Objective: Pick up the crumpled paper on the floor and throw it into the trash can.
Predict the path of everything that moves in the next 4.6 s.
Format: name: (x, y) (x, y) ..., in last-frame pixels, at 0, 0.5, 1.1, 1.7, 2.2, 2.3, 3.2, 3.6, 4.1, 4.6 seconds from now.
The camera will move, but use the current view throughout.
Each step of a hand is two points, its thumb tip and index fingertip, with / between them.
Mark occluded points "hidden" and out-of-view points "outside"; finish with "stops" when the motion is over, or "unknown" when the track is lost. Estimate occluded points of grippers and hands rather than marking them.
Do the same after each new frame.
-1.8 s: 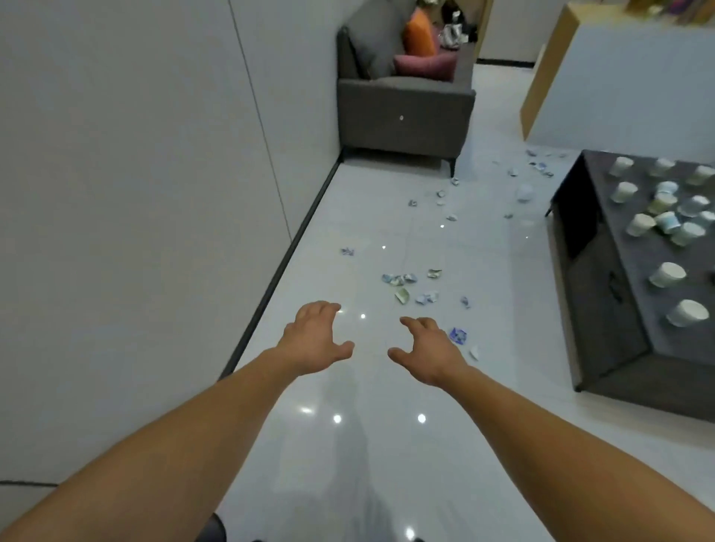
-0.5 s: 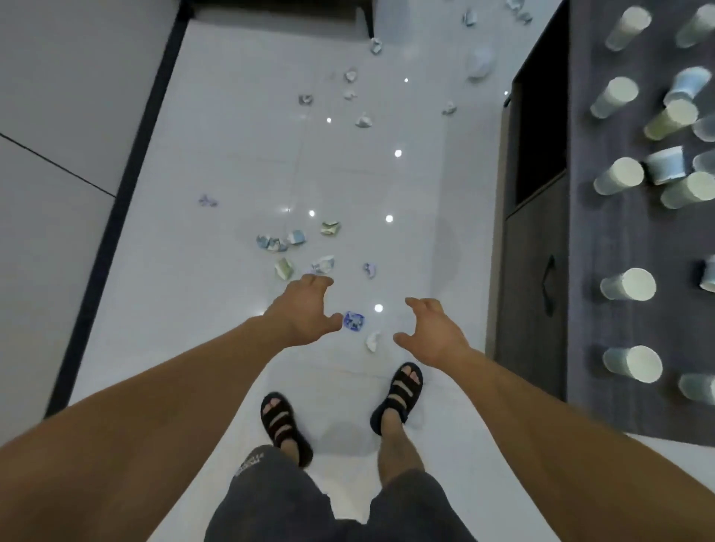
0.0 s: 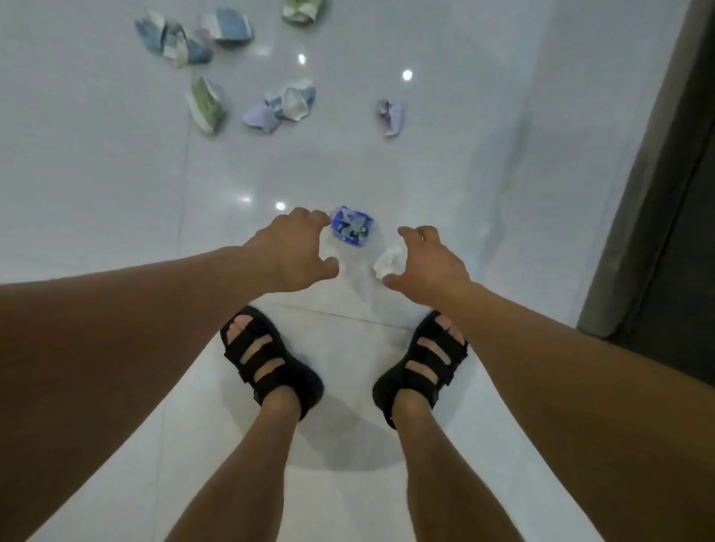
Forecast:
white crumpled paper: (387, 263) (369, 270) (267, 257) (159, 228) hidden hidden hidden hidden outside outside
dark blue crumpled wrapper: (352, 226) (352, 226) (342, 225) (242, 207) hidden hidden hidden hidden hidden outside
left hand: (339, 259)/(326, 212) (350, 269)/(336, 245) (270, 263)/(268, 256) (149, 234)/(159, 224) unknown
right hand: (383, 277)/(402, 226) (366, 276)/(370, 257) (344, 247)/(340, 202) (246, 214)/(236, 183) unknown

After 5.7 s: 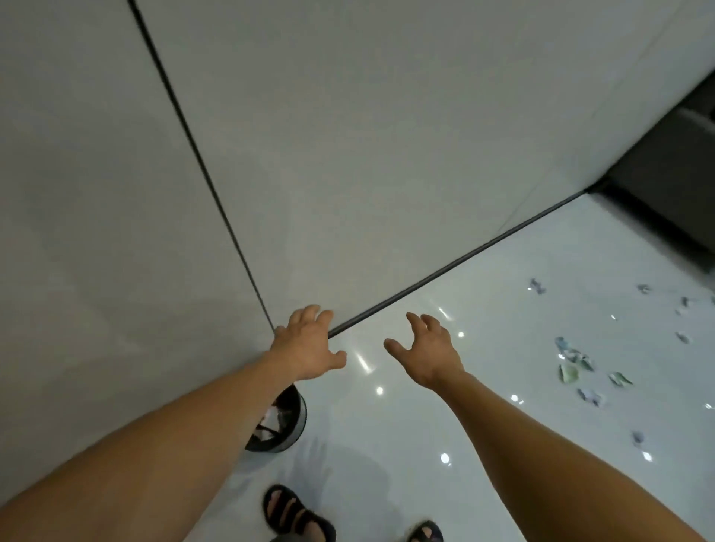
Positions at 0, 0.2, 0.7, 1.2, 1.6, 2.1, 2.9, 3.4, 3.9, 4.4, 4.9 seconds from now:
twisted lilac crumpled paper: (638, 438) (638, 438) (638, 438) (638, 438) (638, 438) (638, 438) (638, 438) (637, 446) (619, 407) (578, 413) (612, 374)
crushed white and blue paper cup: (598, 399) (598, 399) (598, 399) (598, 399) (598, 399) (598, 399) (598, 399) (598, 399) (598, 399) (593, 409) (628, 375)
left hand: (346, 354)/(329, 307) (447, 370)/(428, 316) outside outside outside outside (692, 405)/(662, 389) (628, 434)/(607, 422) (627, 411)/(620, 407) (585, 417)/(581, 413) (621, 377)/(611, 374)
right hand: (388, 337)/(412, 308) (500, 367)/(522, 339) outside outside outside outside (704, 425)/(697, 413) (641, 449)/(639, 439) (622, 419)/(615, 394) (601, 415)/(598, 402) (637, 382)/(630, 363)

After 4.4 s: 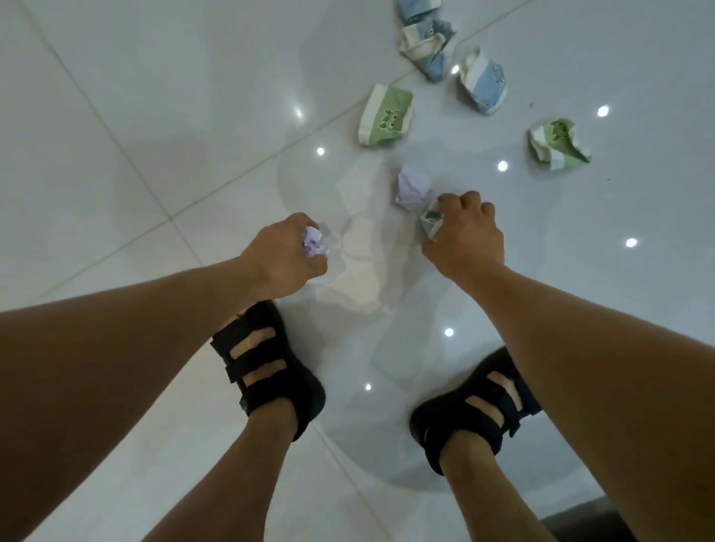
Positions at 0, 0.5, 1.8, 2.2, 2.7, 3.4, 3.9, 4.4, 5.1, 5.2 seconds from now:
twisted lilac crumpled paper: (314, 240) outside hidden hidden hidden hidden outside hidden hidden hidden
crushed white and blue paper cup: (432, 219) (353, 66) hidden hidden hidden hidden outside hidden hidden hidden
left hand: (326, 254)/(316, 241) outside unknown
right hand: (428, 239)/(444, 204) (259, 135)/outside unknown

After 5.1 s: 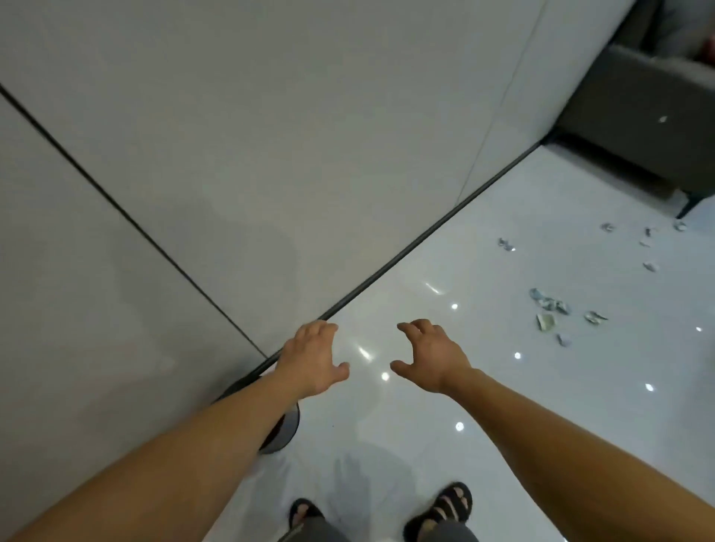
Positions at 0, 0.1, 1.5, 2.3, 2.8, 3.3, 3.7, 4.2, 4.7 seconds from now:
lilac crumpled paper ball: (563, 340) (563, 340) (563, 340) (563, 340) (563, 339) (533, 318) (517, 327) (539, 261) (564, 213)
flattened green paper cup: (545, 322) (545, 322) (545, 322) (545, 322) (545, 322) (545, 322) (540, 330) (565, 270) (599, 198)
left hand: (352, 360)/(333, 320) (400, 345)/(382, 303) outside/(695, 195) (579, 316)/(561, 307) (560, 328)/(545, 324) (539, 317)/(531, 314) (522, 326)/(514, 322) (545, 259)/(537, 258) (579, 210)/(559, 206)
right hand: (391, 361)/(400, 321) (442, 355)/(453, 316) outside (586, 333)/(588, 326) (567, 341)/(565, 335) (550, 328)/(549, 311) (542, 335)/(539, 321) (563, 276)/(557, 258) (606, 205)/(588, 183)

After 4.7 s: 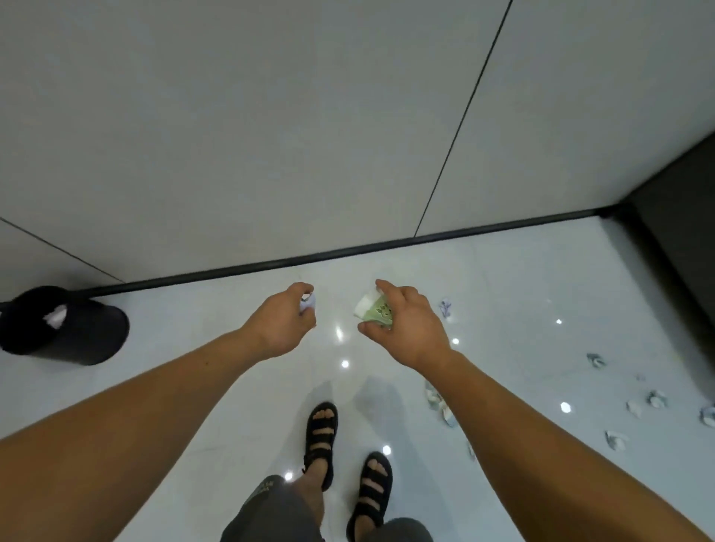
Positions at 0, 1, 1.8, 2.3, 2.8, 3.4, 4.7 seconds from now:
lilac crumpled paper ball: (306, 301) outside outside outside outside hidden hidden
flattened green paper cup: (374, 308) outside outside outside (25, 312) hidden hidden
left hand: (311, 308)/(311, 287) outside outside outside outside/(2, 314) outside outside
right hand: (360, 322)/(378, 279) outside outside outside (19, 323)/(33, 300) outside/(7, 271) outside

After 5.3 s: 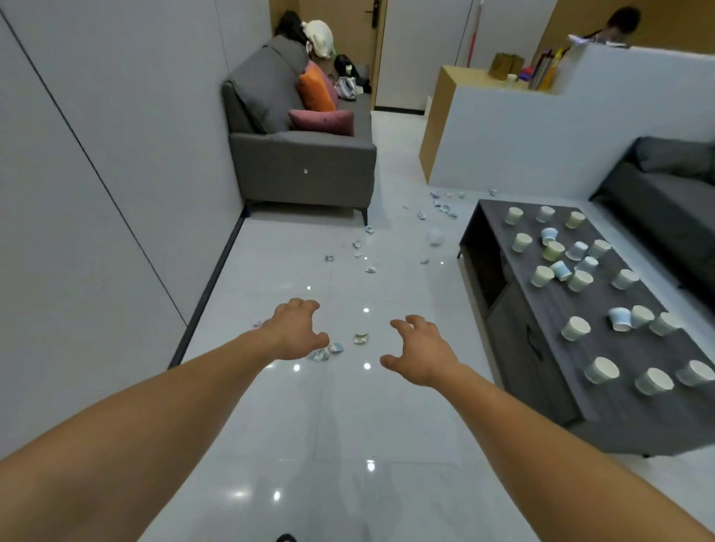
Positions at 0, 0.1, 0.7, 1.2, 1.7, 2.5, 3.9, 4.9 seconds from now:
crumpled green paper cup: (361, 338) (361, 338) (361, 338) (361, 338) (361, 338) (360, 345) (314, 352) (285, 304)
flattened light blue paper cup: (335, 348) (335, 348) (335, 348) (335, 348) (335, 348) (335, 348) (336, 340) (287, 284)
left hand: (326, 336)/(314, 301) (337, 316)/(326, 285) (367, 251)/(352, 235) (338, 233)/(324, 227) (338, 274)/(324, 275) (353, 346)/(343, 349) (322, 347)/(307, 351) (301, 296)/(265, 309)
right hand: (382, 355)/(395, 316) (390, 338)/(404, 304) (403, 264)/(405, 243) (368, 239)/(364, 226) (358, 280)/(351, 272) (364, 345)/(359, 340) (337, 339)/(331, 338) (289, 274)/(280, 283)

